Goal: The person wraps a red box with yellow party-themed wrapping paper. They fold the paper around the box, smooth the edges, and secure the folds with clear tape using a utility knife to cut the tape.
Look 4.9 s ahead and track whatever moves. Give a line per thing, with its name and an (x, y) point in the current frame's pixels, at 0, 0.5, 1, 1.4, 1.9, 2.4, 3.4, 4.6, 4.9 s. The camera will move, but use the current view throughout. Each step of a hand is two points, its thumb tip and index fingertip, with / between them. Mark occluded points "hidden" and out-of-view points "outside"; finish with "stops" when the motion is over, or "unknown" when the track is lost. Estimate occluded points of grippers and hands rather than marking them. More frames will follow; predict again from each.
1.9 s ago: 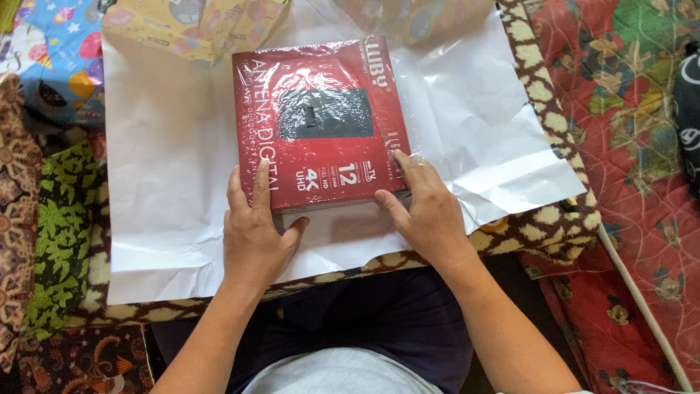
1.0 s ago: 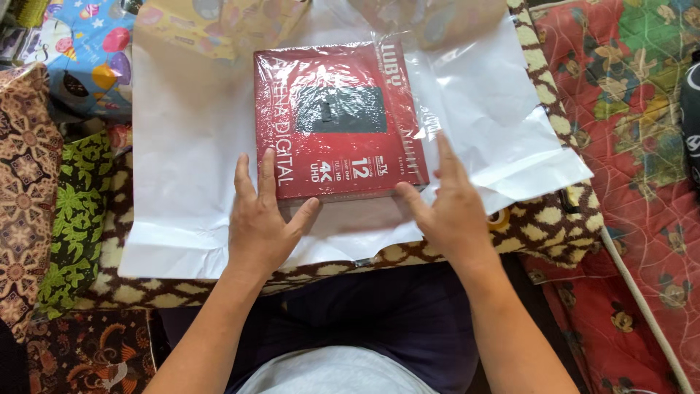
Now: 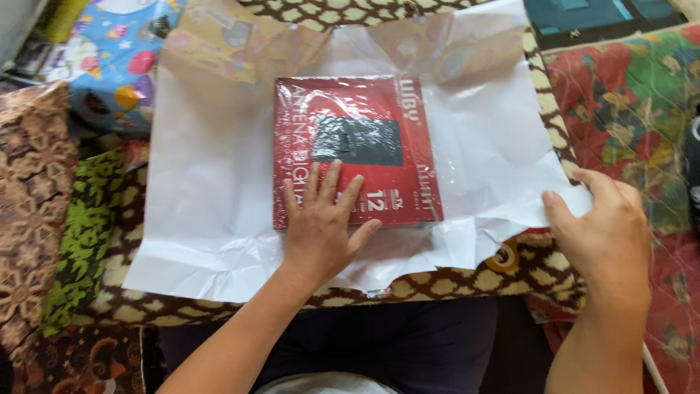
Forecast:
red antenna box: (354, 149) (359, 149) (352, 147) (334, 143) (377, 135) stops
yellow party wrapping paper: (350, 159) (349, 158) (278, 161) (288, 162) (346, 159) (344, 151) (338, 125) (337, 138) (337, 138)
blue party-paper wrapped gift: (115, 63) (115, 63) (115, 63) (115, 63) (115, 63) (115, 63) (115, 63) (146, 1) (150, 8)
brown batik wrapped gift: (35, 208) (35, 208) (35, 208) (35, 208) (35, 208) (35, 208) (35, 208) outside (15, 193)
left hand: (378, 225)/(357, 175) (379, 227)/(360, 177) (377, 228)/(357, 177) (370, 228)/(353, 180) (369, 217)/(344, 164) (283, 231)/(241, 188) (294, 231)/(269, 185) (92, 188)/(11, 167) (110, 187)/(46, 164)
right hand: (548, 197)/(582, 178) (541, 182)/(594, 153) (392, 233)/(397, 207) (369, 248)/(369, 223) (577, 219)/(582, 205) (408, 121)/(418, 71) (296, 14)/outside (120, 65)/(142, 23) (119, 57)/(143, 19)

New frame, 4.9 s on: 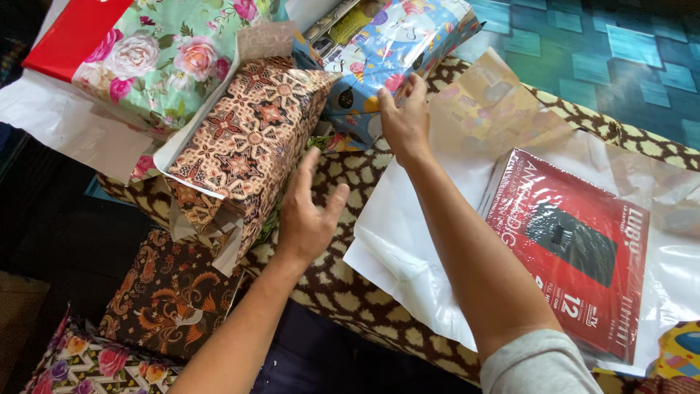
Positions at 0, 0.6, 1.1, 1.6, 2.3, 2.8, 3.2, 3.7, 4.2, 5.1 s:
yellow party wrapping paper: (541, 235) (541, 235) (535, 265) (555, 261) (582, 269) (582, 269) (582, 269) (582, 269) (582, 269) (553, 289)
red and white checkered cloth: (666, 387) (666, 387) (666, 387) (666, 387) (666, 387) outside outside outside stops
blue party-paper wrapped gift: (388, 53) (372, 108) stops
left hand: (347, 186)/(313, 147) (504, 300)/(510, 236) (475, 317)/(492, 249) (514, 319)/(542, 247) outside outside outside outside outside (458, 370)/(464, 314)
right hand: (382, 90)/(411, 70) (672, 275)/outside outside outside outside outside outside outside outside outside

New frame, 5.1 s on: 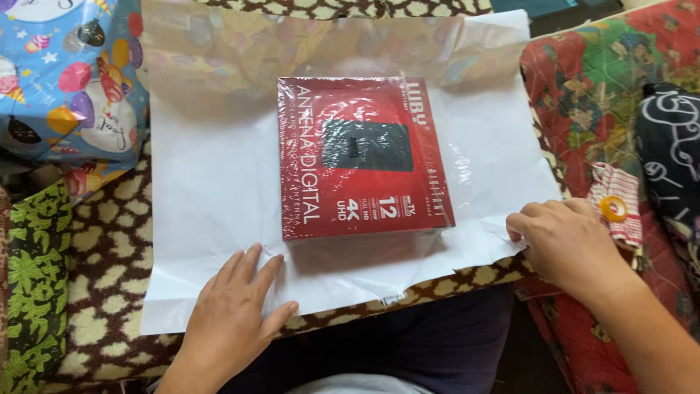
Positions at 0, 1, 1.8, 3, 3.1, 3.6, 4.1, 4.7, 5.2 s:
red antenna box: (363, 155) (363, 155) (363, 155) (363, 155) (363, 155) (389, 168) (373, 165) (358, 167) (369, 165)
yellow party wrapping paper: (345, 170) (362, 178) (355, 175) (376, 162) (370, 166) (369, 177) (369, 174) (366, 177) (380, 172)
left hand: (294, 302)/(276, 249) (302, 276)/(279, 239) (289, 288)/(269, 247) (310, 301)/(279, 216) (308, 302)/(278, 220) (316, 290)/(294, 226) (308, 289)/(277, 228) (317, 243)/(273, 213) (315, 238)/(278, 202)
right hand: (530, 238)/(514, 233) (515, 243)/(509, 236) (512, 251)/(506, 240) (483, 264)/(482, 193) (477, 270)/(480, 195) (477, 256)/(482, 199) (473, 240)/(471, 189) (448, 176)/(456, 151) (447, 192)/(461, 163)

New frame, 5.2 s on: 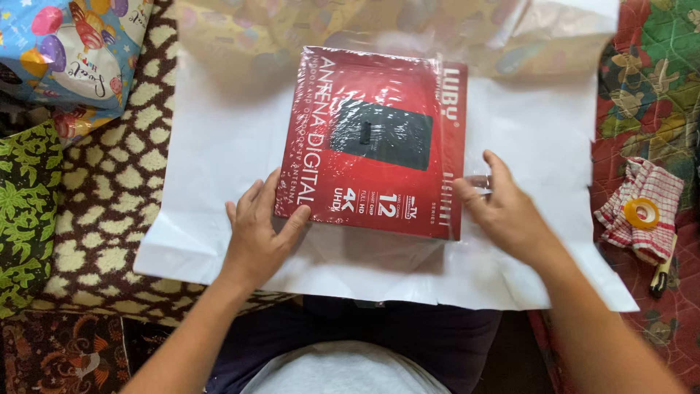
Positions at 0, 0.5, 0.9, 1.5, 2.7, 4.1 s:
red antenna box: (377, 142) (382, 135) (378, 108) (383, 124) (373, 135) (360, 122)
yellow party wrapping paper: (385, 153) (392, 163) (394, 173) (395, 174) (384, 191) (369, 188)
left hand: (308, 214)/(277, 171) (302, 179)/(274, 166) (287, 181)/(272, 134) (254, 258)/(272, 176) (300, 243)/(275, 185) (296, 224)/(297, 204)
right hand: (457, 185)/(485, 151) (496, 146)/(497, 104) (484, 170)/(498, 136) (473, 266)/(485, 204) (446, 172)/(451, 134) (421, 235)/(430, 170)

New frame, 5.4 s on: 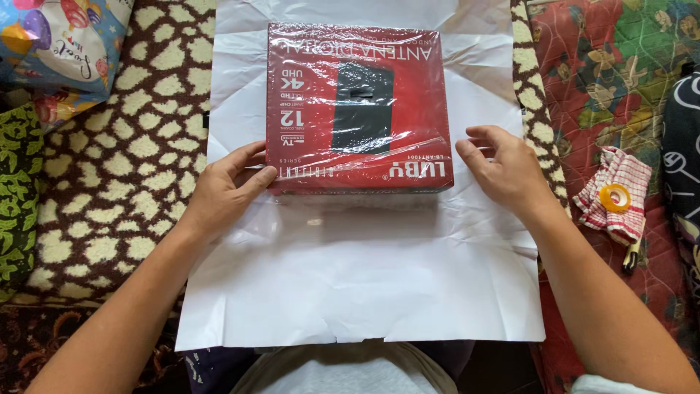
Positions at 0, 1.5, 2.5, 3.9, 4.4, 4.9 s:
red antenna box: (359, 109) (359, 109) (359, 108) (364, 121) (367, 119) (375, 120)
yellow party wrapping paper: (363, 170) (333, 174) (364, 161) (365, 141) (363, 132) (358, 136)
left hand: (273, 169)/(273, 143) (292, 178)/(271, 117) (294, 254)/(292, 214) (276, 238)/(252, 193) (390, 208)/(377, 145) (403, 213)/(422, 159)
right hand: (462, 144)/(471, 129) (436, 139)/(443, 135) (506, 37)/(507, 32) (407, 149)/(436, 91) (427, 133)/(447, 111) (594, 188)/(608, 192)

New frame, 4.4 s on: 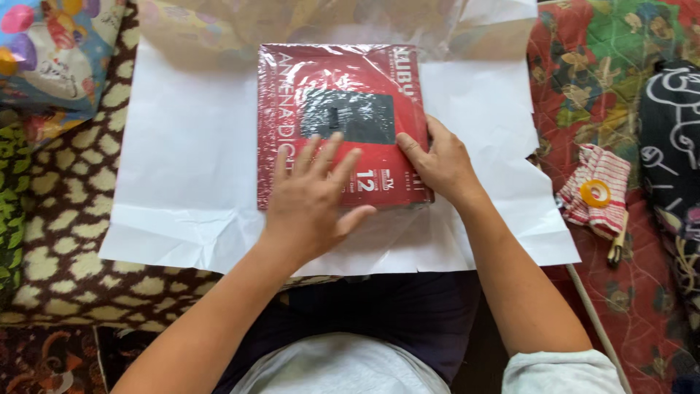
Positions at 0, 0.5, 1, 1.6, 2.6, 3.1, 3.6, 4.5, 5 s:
red antenna box: (343, 126) (350, 126) (347, 123) (345, 126) (301, 115) (295, 115) (295, 115) (309, 124) (312, 129)
yellow party wrapping paper: (339, 137) (335, 142) (342, 139) (297, 146) (271, 135) (269, 139) (271, 134) (282, 142) (289, 137)
left hand: (370, 210)/(354, 149) (384, 214)/(398, 161) (382, 208)/(397, 158) (427, 199)/(422, 143) (346, 157)/(305, 91) (333, 162)/(299, 98) (333, 163)/(280, 104) (353, 188)/(296, 129) (377, 223)/(363, 176)
right hand: (402, 137)/(419, 115) (561, 181)/(574, 184) (565, 214)/(571, 197) (487, 202)/(493, 202) (319, 235)/(335, 228) (354, 138)/(366, 93) (353, 144)/(366, 100) (358, 143)/(371, 100) (364, 123)/(373, 85)

